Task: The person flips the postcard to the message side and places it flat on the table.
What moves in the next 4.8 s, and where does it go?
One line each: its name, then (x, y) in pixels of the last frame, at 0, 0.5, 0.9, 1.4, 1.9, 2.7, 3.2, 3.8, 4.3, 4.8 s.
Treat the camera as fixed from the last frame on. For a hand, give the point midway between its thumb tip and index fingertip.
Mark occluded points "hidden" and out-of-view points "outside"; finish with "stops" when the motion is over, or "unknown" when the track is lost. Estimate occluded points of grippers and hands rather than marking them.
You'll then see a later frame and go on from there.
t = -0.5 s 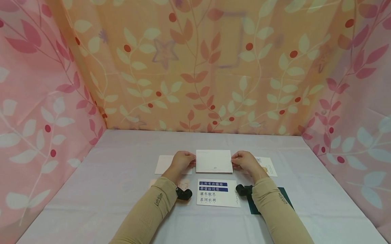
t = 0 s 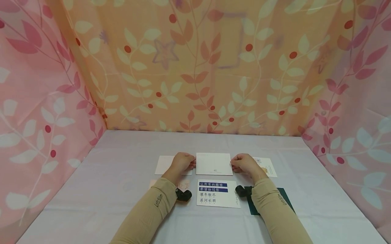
left hand: (194, 159) (193, 160) (193, 160) (193, 160) (193, 159) (203, 159) (212, 159) (223, 160) (229, 160) (233, 161)
right hand: (231, 163) (230, 164) (229, 165) (230, 165) (230, 164) (239, 161) (251, 160) (266, 160) (274, 162) (276, 164)

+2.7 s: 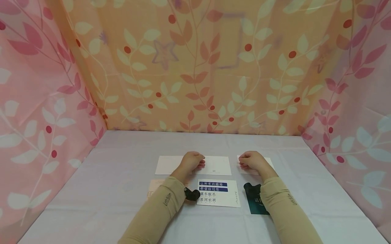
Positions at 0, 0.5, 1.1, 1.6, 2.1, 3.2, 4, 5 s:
left hand: (203, 159) (212, 158) (223, 159) (229, 159) (233, 161) (235, 162) (237, 163) (238, 166)
right hand: (239, 161) (250, 160) (266, 159) (274, 162) (276, 163) (273, 165) (274, 165) (270, 167)

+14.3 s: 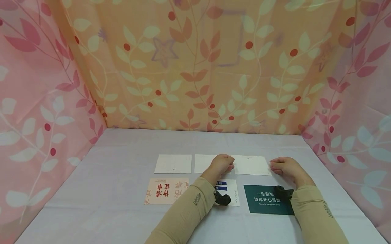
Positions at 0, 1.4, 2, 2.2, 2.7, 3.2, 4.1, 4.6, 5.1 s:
left hand: (234, 161) (239, 178) (241, 182) stops
right hand: (270, 164) (285, 176) (289, 183) (289, 184) stops

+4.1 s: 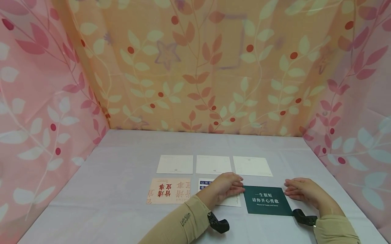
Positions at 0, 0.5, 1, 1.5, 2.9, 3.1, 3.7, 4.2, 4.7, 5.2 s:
dark green postcard with white text: (266, 201) (266, 200) (266, 200) (266, 200) (268, 200) (269, 200) (268, 199) (265, 194) (263, 187) (264, 186)
left hand: (242, 181) (241, 182) (242, 182) (241, 182) (246, 184) (247, 186) (248, 187) (245, 183) (242, 178) (243, 177)

